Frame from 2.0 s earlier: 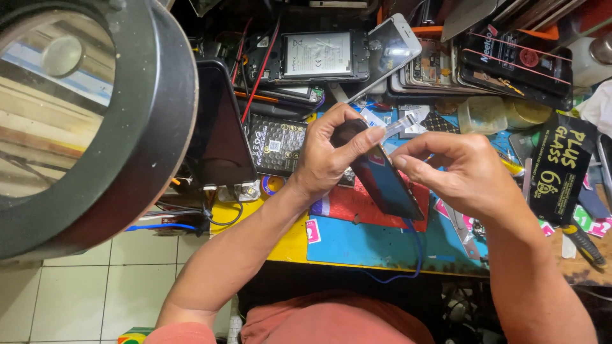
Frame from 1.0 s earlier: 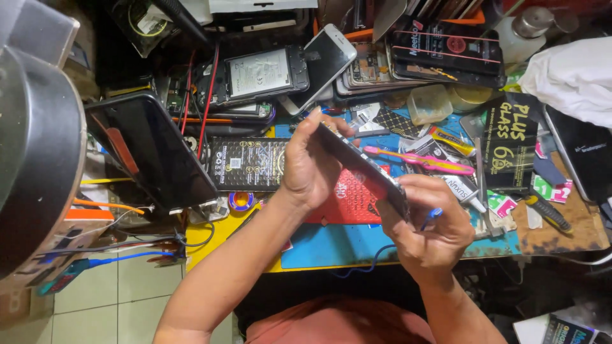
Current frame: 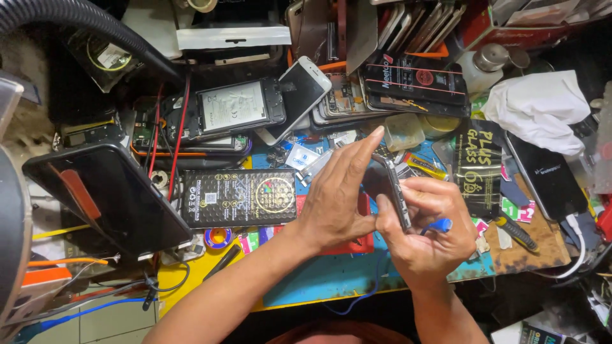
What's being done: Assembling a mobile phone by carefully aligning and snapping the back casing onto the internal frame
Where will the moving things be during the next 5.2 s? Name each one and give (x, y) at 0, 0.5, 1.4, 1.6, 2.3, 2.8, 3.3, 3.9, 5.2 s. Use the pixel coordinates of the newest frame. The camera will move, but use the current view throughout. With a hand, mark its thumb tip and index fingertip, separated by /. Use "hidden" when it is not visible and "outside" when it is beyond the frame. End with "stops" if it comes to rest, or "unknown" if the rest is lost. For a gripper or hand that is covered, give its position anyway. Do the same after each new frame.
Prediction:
black smartphone with silver edge: (386, 189) (382, 200) (338, 188) (336, 190) (336, 194) (336, 198) (316, 180) (340, 208) (348, 217)
blue charging cable: (382, 272) (379, 265) (364, 258) (362, 260) (369, 262) (371, 262) (377, 251) stops
long metal tweezers: hidden hidden hidden hidden hidden hidden hidden (452, 170) (471, 217)
left hand: (390, 209)/(379, 138) (381, 243)/(397, 162) (356, 213)/(335, 155) (355, 215)/(337, 155) (344, 219)/(339, 152) (350, 215)/(340, 157) (330, 216)/(341, 156) (351, 229)/(361, 178) (359, 243)/(374, 186)
right hand: (381, 199)/(404, 196) (360, 244)/(407, 163) (338, 226)/(358, 178) (335, 230)/(353, 181) (374, 198)/(367, 177) (364, 191)/(363, 169) (405, 198)/(412, 175) (460, 194)/(461, 183) (429, 219)/(446, 204)

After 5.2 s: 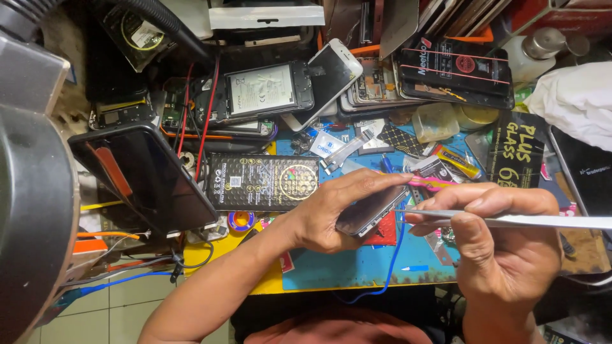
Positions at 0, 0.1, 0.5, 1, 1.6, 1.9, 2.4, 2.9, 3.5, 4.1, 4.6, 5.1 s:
black smartphone with silver edge: (373, 210) (373, 212) (374, 214) (374, 216) (375, 217) (379, 214) (377, 219) (373, 216) (337, 184) (372, 193) (366, 203) (208, 308)
long metal tweezers: (512, 220) (511, 224) (513, 233) (511, 234) (505, 204) (511, 204) (497, 191) (516, 207) (457, 165) (450, 180) stops
left hand: (383, 238)/(403, 180) (385, 238)/(404, 182) (385, 249)/(407, 184) (365, 260)/(406, 184) (367, 261)/(409, 185) (369, 256)/(407, 182) (369, 264)/(405, 190) (362, 263)/(400, 183) (378, 221)/(325, 152) (397, 239)/(394, 179) (349, 327)/(332, 287) (227, 315)/(213, 289)
right hand: (464, 219)/(484, 204) (457, 219)/(484, 207) (430, 222)/(476, 222) (425, 225)/(460, 226) (428, 212)/(460, 209) (432, 209)/(464, 206) (427, 208)/(453, 202) (477, 203)/(505, 197) (448, 191)/(463, 176) (387, 226)/(396, 193) (408, 235)/(404, 209) (278, 275)/(267, 251)

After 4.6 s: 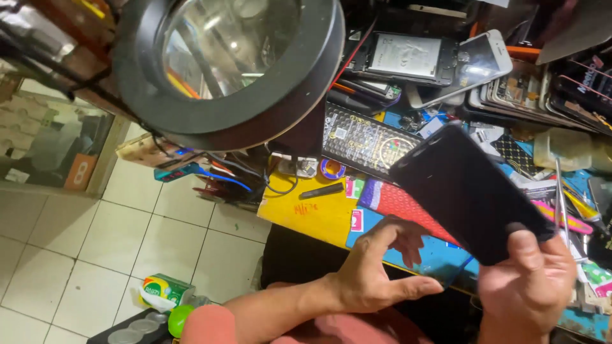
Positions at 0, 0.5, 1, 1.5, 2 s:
black smartphone with silver edge: (471, 194) (281, 230) (286, 203) (283, 193) (271, 207)
large black phone with glossy screen: (308, 129) (308, 129) (329, 133) (349, 133) (362, 129)
left hand: (434, 288)/(422, 250) (296, 242)/(289, 218) (293, 225)/(298, 229) (291, 213)/(288, 229) (282, 227)/(282, 211)
right hand: (514, 236)/(509, 214) (372, 220)/(361, 199) (319, 106)/(322, 88) (382, 69)/(365, 69) (395, 71)/(383, 74)

